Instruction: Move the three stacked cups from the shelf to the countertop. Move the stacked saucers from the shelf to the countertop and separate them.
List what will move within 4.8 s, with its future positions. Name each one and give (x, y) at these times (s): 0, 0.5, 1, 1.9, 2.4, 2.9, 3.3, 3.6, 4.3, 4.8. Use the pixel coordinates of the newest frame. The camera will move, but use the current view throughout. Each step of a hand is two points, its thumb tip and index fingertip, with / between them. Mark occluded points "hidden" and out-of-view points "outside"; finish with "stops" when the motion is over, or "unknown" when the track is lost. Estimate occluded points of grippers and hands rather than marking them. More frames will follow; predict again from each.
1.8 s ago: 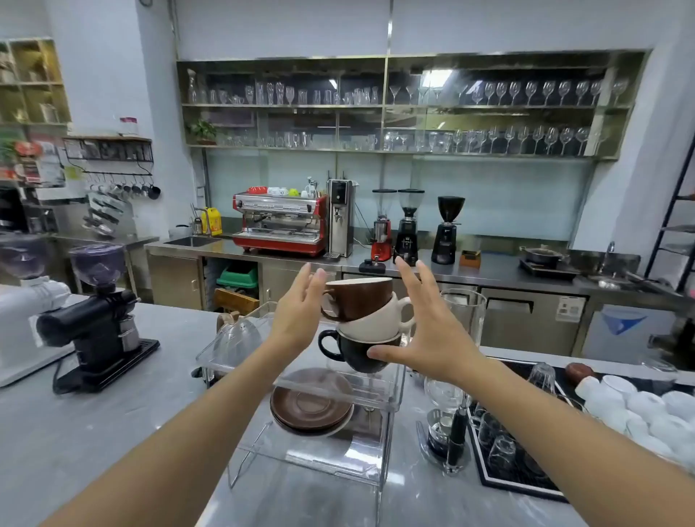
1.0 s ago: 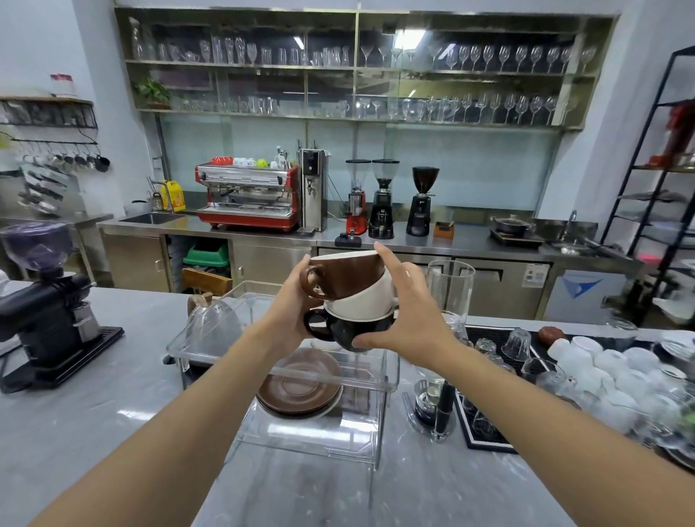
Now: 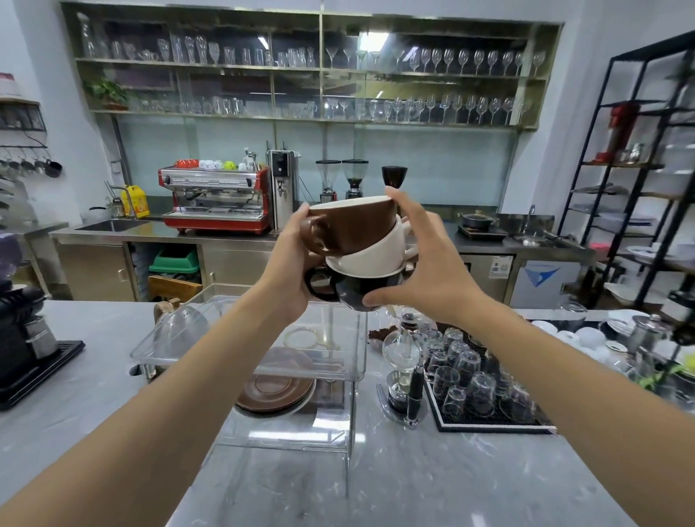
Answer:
brown cup: (354, 223) (445, 249) (461, 332) (426, 413) (420, 417) stops
white cup: (371, 258) (459, 283) (479, 365) (446, 446) (440, 450) (441, 454) stops
black cup: (362, 291) (447, 312) (462, 391) (428, 473) (424, 479) (424, 481) (426, 476) stops
left hand: (309, 205)/(345, 230) (396, 230)/(420, 246) (417, 320)/(449, 328) (393, 404)/(409, 407) (387, 414)/(410, 413) (389, 418)/(410, 417) (387, 422)/(401, 417) (411, 474)/(389, 450) (352, 526)/(320, 478) (259, 510)/(239, 462)
right hand: (367, 299)/(387, 190) (461, 325)/(481, 219) (478, 401)/(497, 308) (447, 474)/(451, 397) (440, 476)/(444, 401) (437, 477)/(444, 405) (441, 476)/(451, 405) (453, 473)/(459, 407) outside/(386, 457) outside/(289, 448)

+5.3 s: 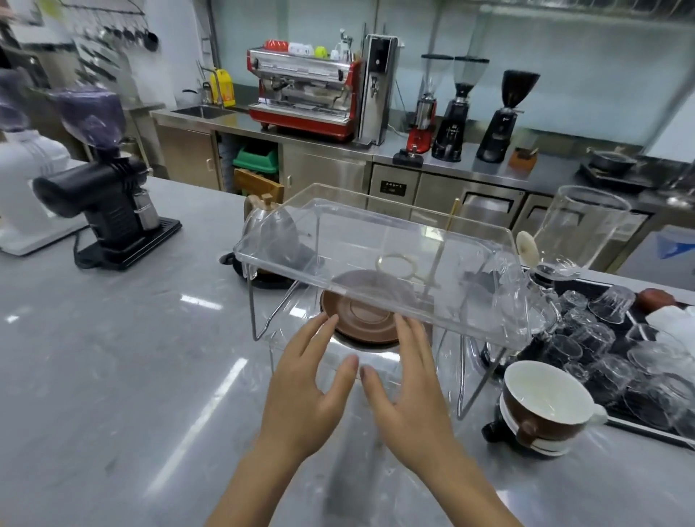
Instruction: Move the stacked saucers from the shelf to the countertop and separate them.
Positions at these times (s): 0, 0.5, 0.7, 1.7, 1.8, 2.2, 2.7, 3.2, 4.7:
brown saucer: (367, 309) (368, 308) (369, 309) (364, 323) (358, 329) (346, 370) (348, 428) (385, 487) outside
black saucer: (367, 344) hidden hidden hidden hidden (349, 438) (352, 515) outside outside
left hand: (353, 357)/(337, 314) (360, 302)/(366, 280) (366, 301)/(363, 277) (360, 311)/(352, 288) (355, 319)/(343, 291) (339, 374)/(316, 331) (340, 443)/(316, 384) outside/(359, 442) outside/(658, 512)
right hand: (363, 363)/(394, 307) (379, 317)/(390, 288) (385, 321)/(397, 294) (384, 332)/(410, 287) (378, 339)/(405, 293) (368, 382)/(408, 333) (376, 445)/(418, 388) (420, 516)/(461, 455) outside

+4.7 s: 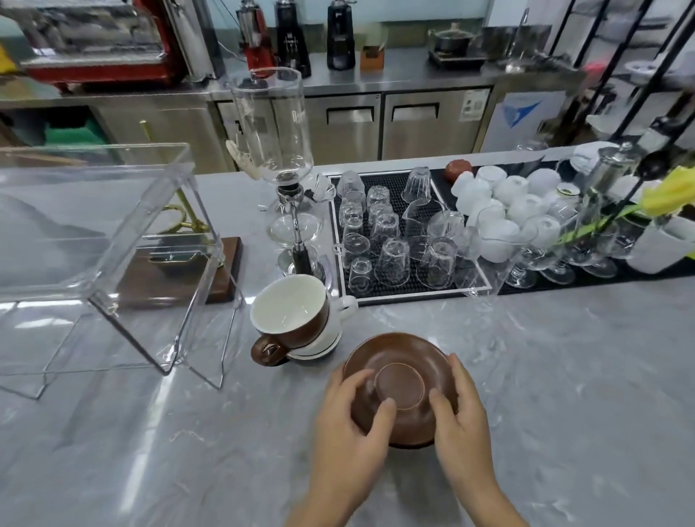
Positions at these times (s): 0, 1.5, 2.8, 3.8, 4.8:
brown saucer: (400, 387) (412, 330) (413, 329) (413, 335) (416, 335)
black saucer: (408, 447) (418, 375) (419, 374) hidden hidden
left hand: (392, 403)/(382, 373) (392, 350)/(382, 328) (382, 351)/(374, 366) (382, 355)/(376, 384) (386, 357)/(375, 378)
right hand: (432, 391)/(447, 353) (446, 329)/(445, 300) (452, 329)/(471, 349) (453, 333)/(474, 357) (455, 338)/(478, 358)

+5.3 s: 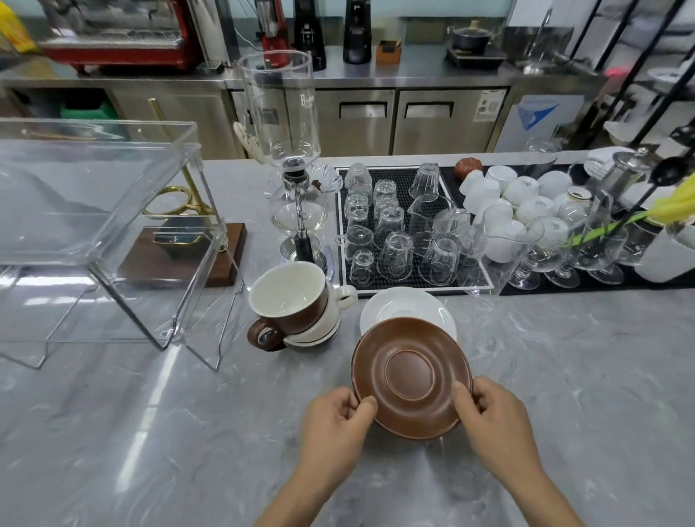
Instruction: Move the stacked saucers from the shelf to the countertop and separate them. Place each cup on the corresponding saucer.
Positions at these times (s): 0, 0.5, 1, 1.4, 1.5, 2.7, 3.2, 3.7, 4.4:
brown saucer: (410, 376) (350, 426) (303, 442) (302, 440) (303, 440) (295, 471) stops
left hand: (371, 397)/(356, 423) (301, 456)/(272, 489) (242, 479)/(214, 514) (239, 476)/(211, 514) (240, 475)/(212, 512) (248, 374)/(238, 398) (263, 350)/(253, 343) (269, 342)/(263, 332) (266, 338)/(265, 322)
right hand: (455, 386)/(484, 416) (387, 441)/(416, 477) (331, 453)/(352, 490) (329, 449)/(345, 487) (330, 449)/(347, 485) (347, 360)/(353, 383) (320, 324)/(339, 283) (283, 331)/(320, 250) (281, 331)/(301, 256)

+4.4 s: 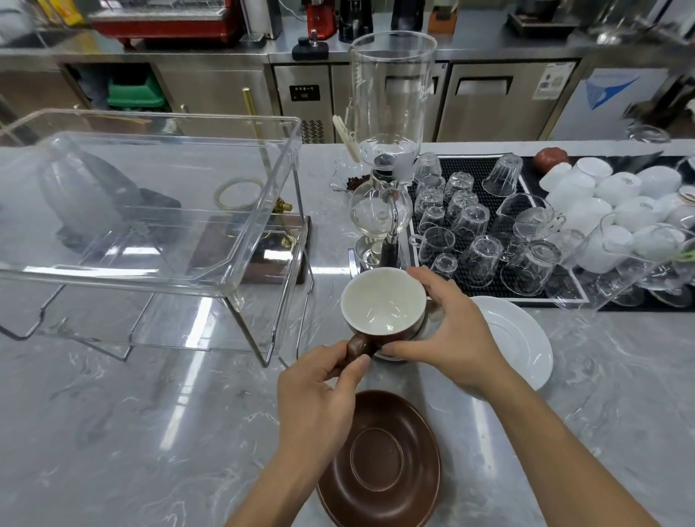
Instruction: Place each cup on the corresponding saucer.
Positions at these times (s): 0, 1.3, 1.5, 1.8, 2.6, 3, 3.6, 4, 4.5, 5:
brown cup: (383, 306) (383, 446) (379, 455) (379, 457) (379, 454) (381, 453) (376, 459) stops
white cup: (395, 371) (395, 371) (395, 371) (395, 371) (395, 371) (395, 371) (395, 371) (395, 371) (404, 314) (401, 310)
left hand: (364, 356)/(376, 347) (334, 510)/(333, 489) (333, 521)/(332, 500) outside/(333, 509) outside/(335, 509) outside/(337, 491) (342, 431)/(336, 384) (382, 366)/(363, 315) (413, 358)/(377, 287) (415, 354)/(384, 285)
right hand: (381, 351)/(400, 268) (365, 526)/(399, 444) outside/(392, 455) outside/(389, 451) outside/(400, 437) outside/(407, 434) (450, 420)/(459, 384) (465, 356)/(470, 326) (449, 312)/(446, 290) (446, 309)/(438, 293)

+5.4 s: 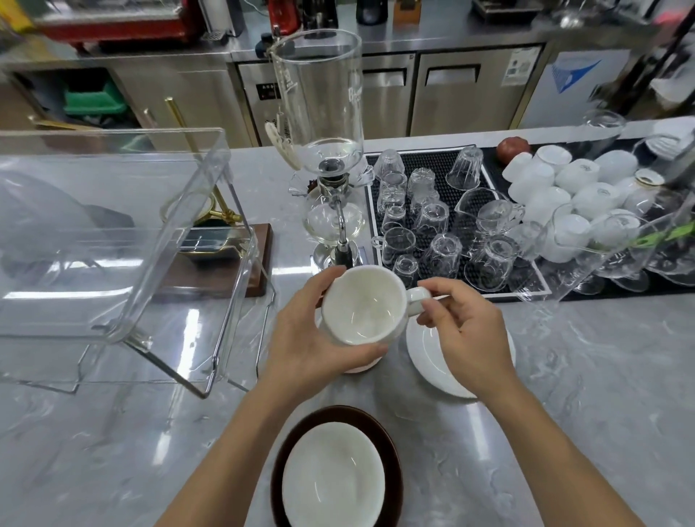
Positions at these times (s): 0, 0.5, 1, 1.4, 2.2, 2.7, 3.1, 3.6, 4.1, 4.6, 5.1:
brown cup: (333, 477) (333, 477) (333, 477) (333, 477) (333, 477) (333, 477) (333, 477) (333, 477) (339, 471) (334, 466) (416, 460)
white cup: (365, 305) (448, 303) (471, 317) (468, 326) (471, 329) stops
brown saucer: (391, 478) (391, 478) (391, 478) (391, 478) (391, 478) (391, 478) (391, 478) (391, 478) outside outside outside
left hand: (387, 351)/(348, 273) (472, 350)/(440, 265) (496, 360)/(471, 279) (497, 368)/(472, 290) (490, 366)/(458, 280) (403, 394)/(385, 346) (308, 440)/(299, 404) (292, 480)/(276, 449) (290, 488)/(281, 492) (291, 483)/(281, 487) (378, 471)/(357, 463)
right hand: (428, 300)/(419, 284) (515, 308)/(510, 291) (524, 330)/(522, 320) (519, 342)/(513, 334) (520, 346)/(526, 322) (496, 378)/(495, 353) (420, 428)/(418, 404) (381, 477)/(391, 447) (362, 479)/(392, 440) (362, 478)/(379, 449) (455, 476)/(471, 449)

